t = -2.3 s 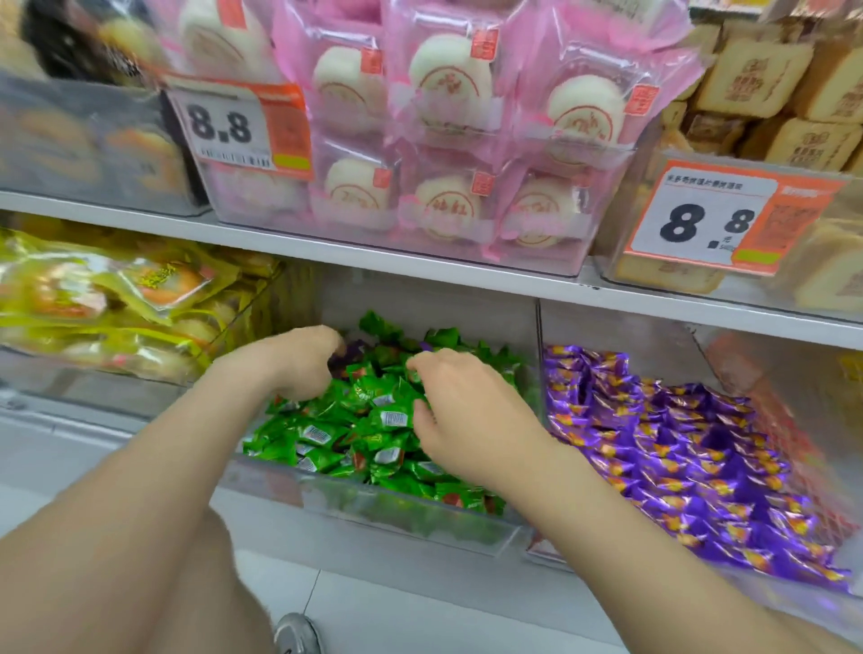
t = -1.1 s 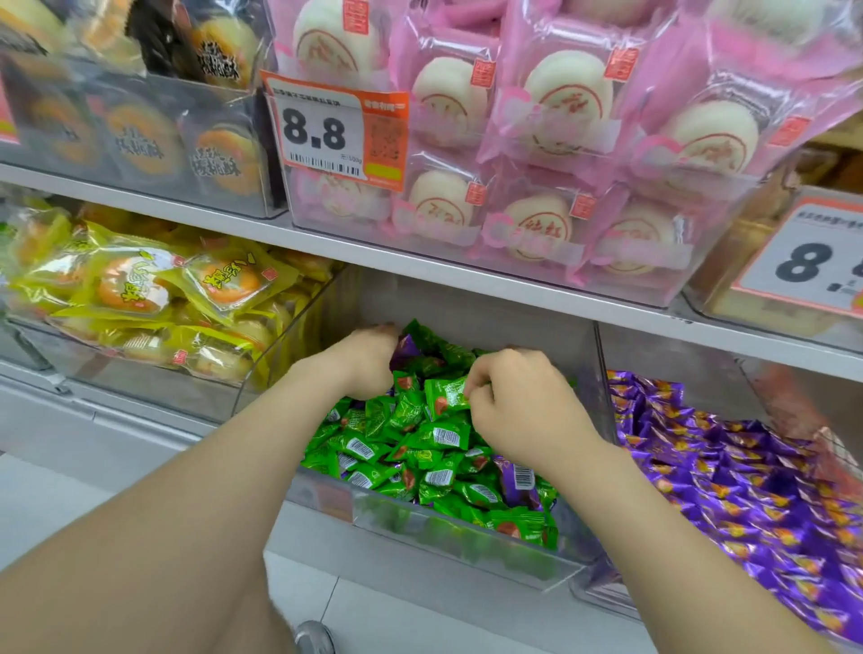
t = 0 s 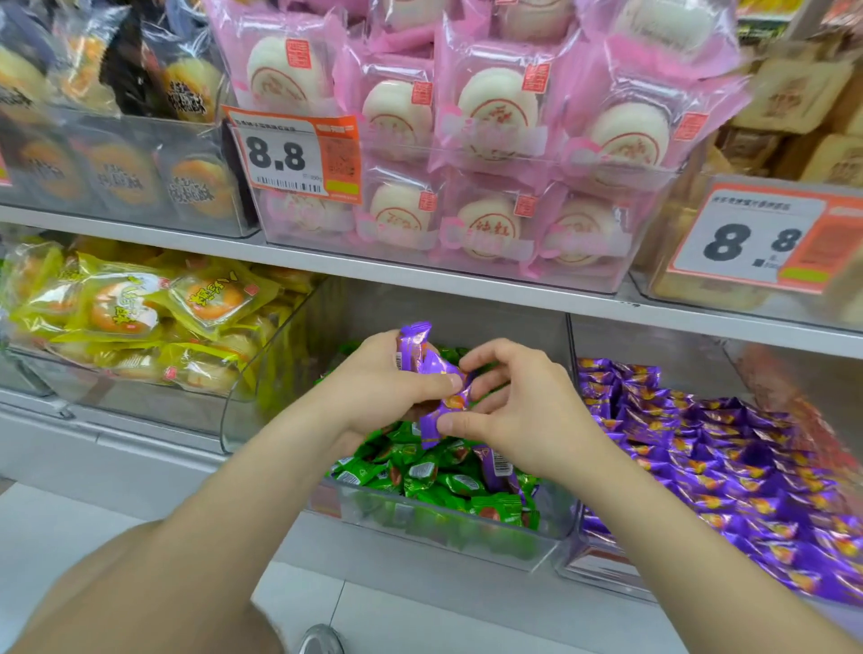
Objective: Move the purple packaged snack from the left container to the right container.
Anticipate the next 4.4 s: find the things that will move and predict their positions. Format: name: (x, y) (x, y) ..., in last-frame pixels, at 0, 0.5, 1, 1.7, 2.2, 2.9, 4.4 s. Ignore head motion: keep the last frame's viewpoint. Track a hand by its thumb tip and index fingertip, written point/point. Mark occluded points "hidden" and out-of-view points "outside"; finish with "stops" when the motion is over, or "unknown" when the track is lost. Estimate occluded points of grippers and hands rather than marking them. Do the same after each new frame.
purple wrapped snack: (442, 409) (550, 389) (697, 410) (653, 440) (678, 448) hidden hidden
purple wrapped snack: (418, 351) (484, 379) (585, 388) (609, 390) (679, 409) (663, 440) hidden
purple wrapped snack: (496, 467) (496, 467) hidden hidden hidden hidden (533, 383)
left hand: (456, 384)/(443, 380) (501, 406)/(482, 368) (605, 400)/(591, 388) (597, 379)/(609, 370) (617, 398)/(623, 385) (594, 393)/(607, 392) (421, 374)/(455, 373)
right hand: (434, 425)/(464, 370) (545, 380)/(546, 390) (711, 418)/(706, 401) (671, 433)/(655, 419) (704, 423)/(704, 405) (678, 448)/(658, 431) (539, 372)/(533, 343)

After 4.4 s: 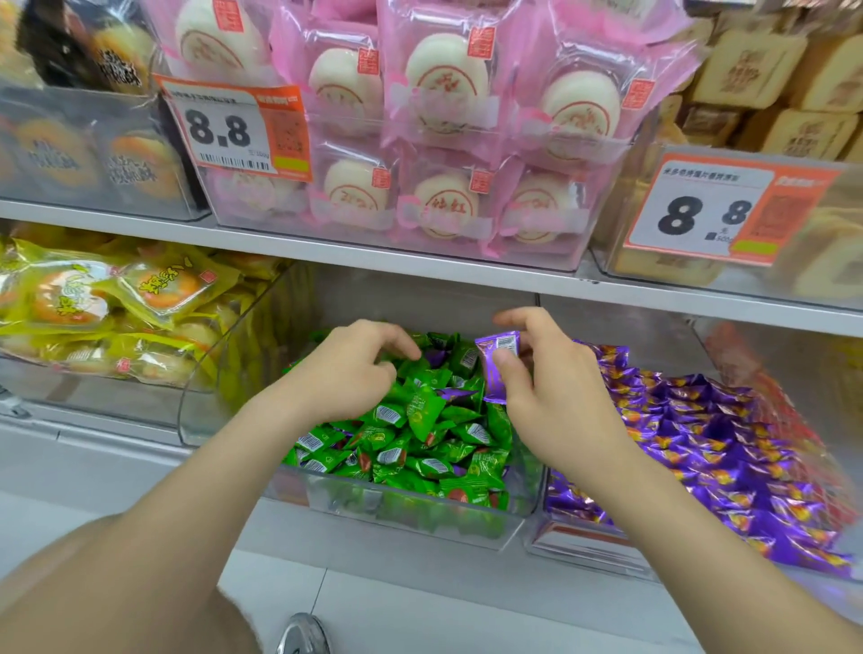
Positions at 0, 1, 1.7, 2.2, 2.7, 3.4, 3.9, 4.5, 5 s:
purple wrapped snack: (498, 364) (599, 397) (636, 448) (631, 454) hidden hidden hidden hidden hidden
purple wrapped snack: hidden (540, 382) (598, 400) (611, 414) (640, 418) (634, 450) (621, 450) hidden hidden
purple wrapped snack: hidden hidden hidden hidden hidden (620, 418) (619, 421) (630, 438) (632, 466)
left hand: (388, 359)/(422, 357) (575, 399)/(580, 391) (612, 400)/(612, 391) (601, 398)/(613, 390) (640, 422)/(635, 407) (614, 411)/(613, 408) (614, 414)/(614, 407) (629, 416)/(639, 409) (588, 411)/(608, 414)
right hand: (503, 353)/(497, 324) (598, 415)/(585, 394) (638, 456)/(629, 427) (644, 423)/(623, 418) (650, 425)/(645, 401) (637, 449)/(628, 424) (633, 446)/(621, 439) (651, 433)/(637, 420) (641, 458)/(627, 452)

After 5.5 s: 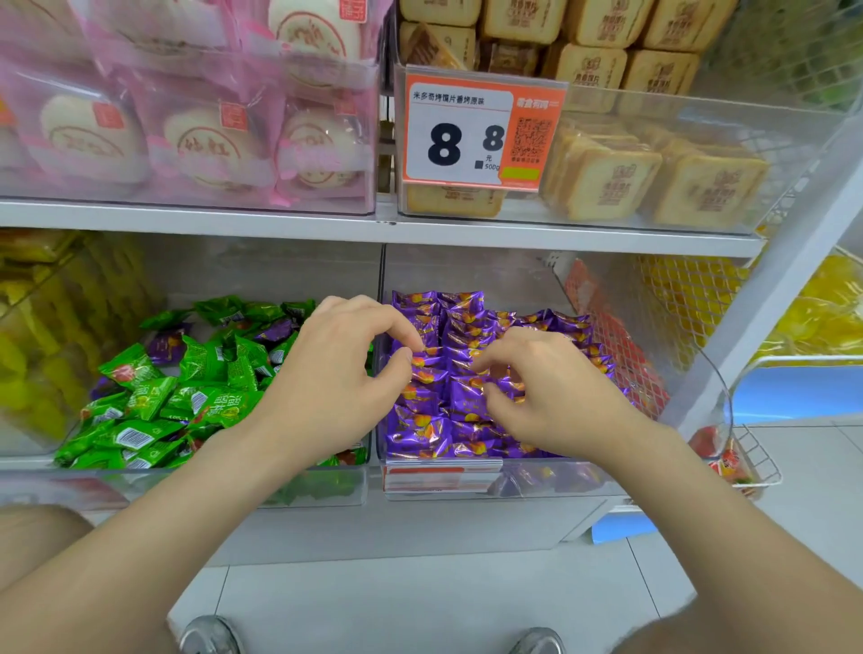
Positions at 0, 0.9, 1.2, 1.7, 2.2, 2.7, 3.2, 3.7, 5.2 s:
purple wrapped snack: (276, 329) (257, 330) (276, 337) (235, 334) (288, 319) (483, 383) (476, 401) (475, 396) (473, 394)
purple wrapped snack: (166, 347) hidden hidden (222, 334) (286, 330) (396, 323) (434, 367) (431, 376) (485, 439)
left hand: (405, 351)/(421, 352) (169, 355)/(171, 339) (171, 357)/(184, 335) (200, 338)/(210, 335) (250, 310)/(276, 306) (393, 350)/(400, 333) (429, 382)/(445, 351) (440, 392)/(440, 354) (413, 375)/(424, 376)
right hand: (490, 387)/(472, 375) (276, 340)/(248, 322) (284, 345)/(271, 340) (283, 310)/(227, 321) (326, 325)/(294, 307) (497, 390)/(492, 365) (478, 426)/(469, 411) (492, 392)/(475, 380) (489, 444)/(477, 430)

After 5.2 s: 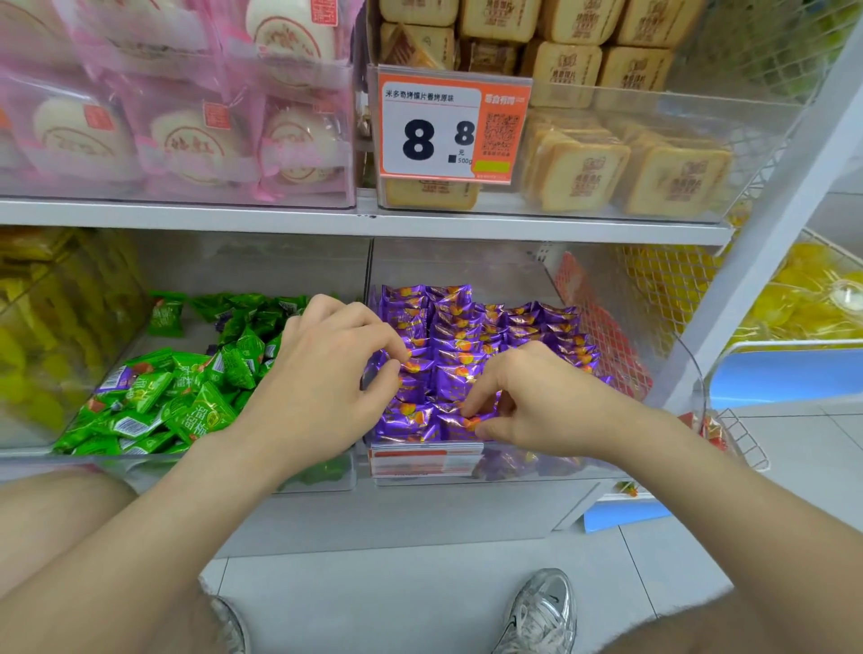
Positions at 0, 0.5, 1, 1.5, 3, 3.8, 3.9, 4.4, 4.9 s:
purple wrapped snack: hidden hidden (180, 326) (211, 324) (262, 308) (479, 304) (501, 305) (500, 289) (491, 299)
purple wrapped snack: (116, 380) (116, 380) hidden hidden (186, 308) (382, 289) (391, 296) (429, 312) (435, 314)
left hand: (396, 363)/(407, 364) (310, 346)/(310, 349) (110, 387)/(106, 384) (107, 387)/(134, 377) (215, 325)/(235, 300) (390, 307)/(404, 276) (417, 307)/(412, 286) (441, 307)/(428, 303) (438, 300)/(437, 295)
right hand: (473, 429)/(461, 416) (431, 364)/(391, 378) (230, 336)/(206, 321) (208, 332)/(228, 331) (226, 305)/(270, 291) (472, 317)/(475, 306) (492, 308)/(498, 298) (507, 295)/(501, 282) (503, 301)/(491, 279)

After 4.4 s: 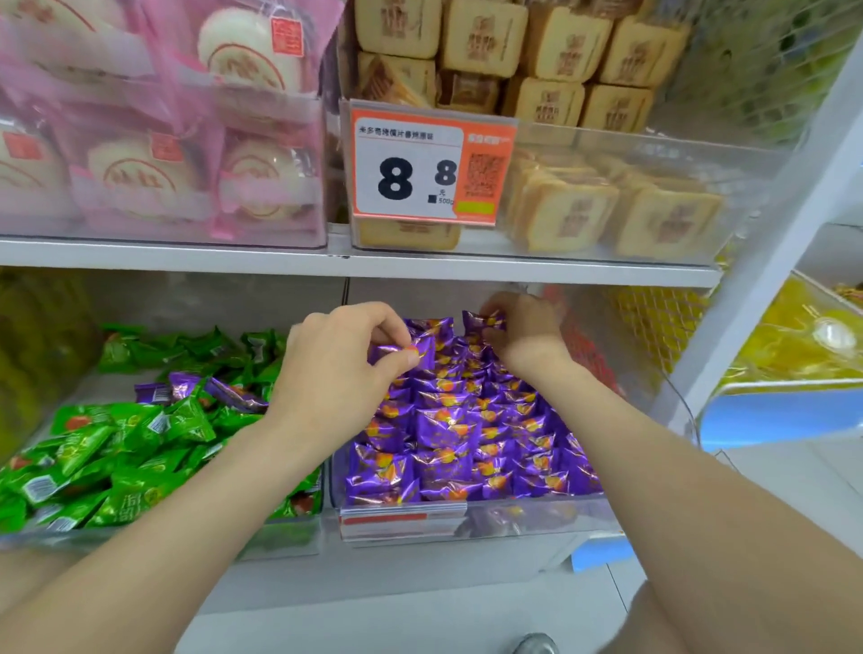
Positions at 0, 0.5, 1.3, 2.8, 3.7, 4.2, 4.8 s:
purple wrapped snack: (409, 356) (413, 356) (512, 328) hidden hidden hidden hidden
purple wrapped snack: (186, 386) (186, 386) (186, 386) hidden (221, 377) (230, 379) (250, 344)
purple wrapped snack: (235, 396) (235, 396) (235, 396) (229, 407) (201, 385) (193, 399) (183, 358)
left hand: (422, 350)/(407, 347) (418, 342)/(417, 336) (405, 354)/(414, 345) (212, 441)/(200, 406) (180, 401)/(181, 385) (169, 419)/(154, 400) (184, 369)/(141, 362)
right hand: (491, 328)/(485, 315) (487, 334)/(475, 311) (512, 330)/(523, 323) (239, 399)/(218, 375) (180, 377)/(177, 384) (184, 371)/(172, 368) (220, 341)/(197, 316)

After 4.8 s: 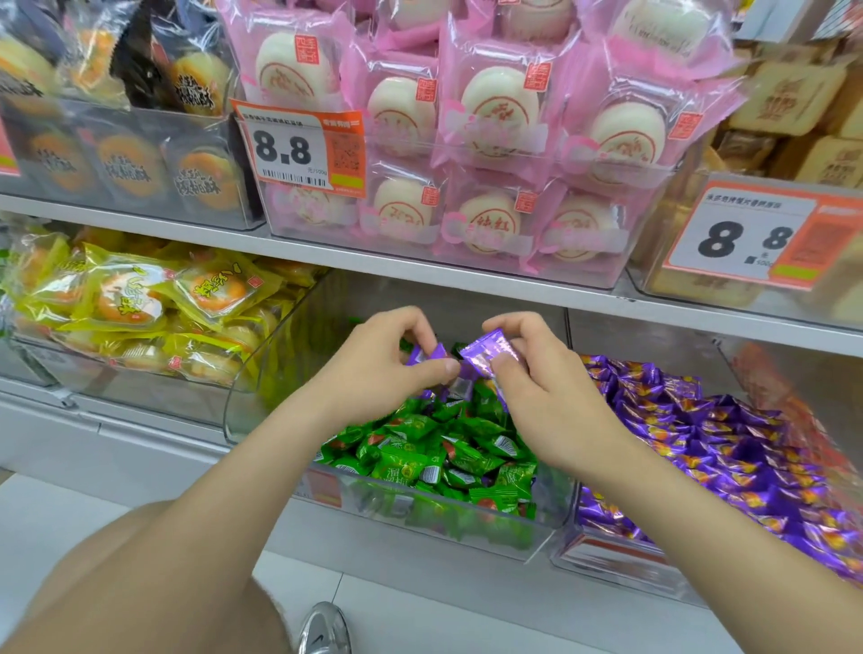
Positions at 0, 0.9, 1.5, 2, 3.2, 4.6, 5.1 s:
purple wrapped snack: (491, 357) (709, 395) (712, 411) (696, 404) hidden hidden hidden
purple wrapped snack: (430, 359) (629, 387) (671, 419) (670, 424) (724, 424) hidden hidden
purple wrapped snack: hidden hidden hidden hidden hidden (496, 442) (486, 417)
left hand: (462, 371)/(429, 359) (626, 404)/(635, 376) (671, 433)/(671, 412) (668, 442)/(675, 422) (657, 425)/(655, 427) (404, 380)/(424, 375) (443, 423)/(422, 380)
right hand: (500, 354)/(486, 331) (707, 385)/(718, 377) (705, 409)/(710, 408) (695, 407)/(685, 397) (723, 431)/(729, 417) (518, 423)/(498, 399) (478, 418)/(479, 391)

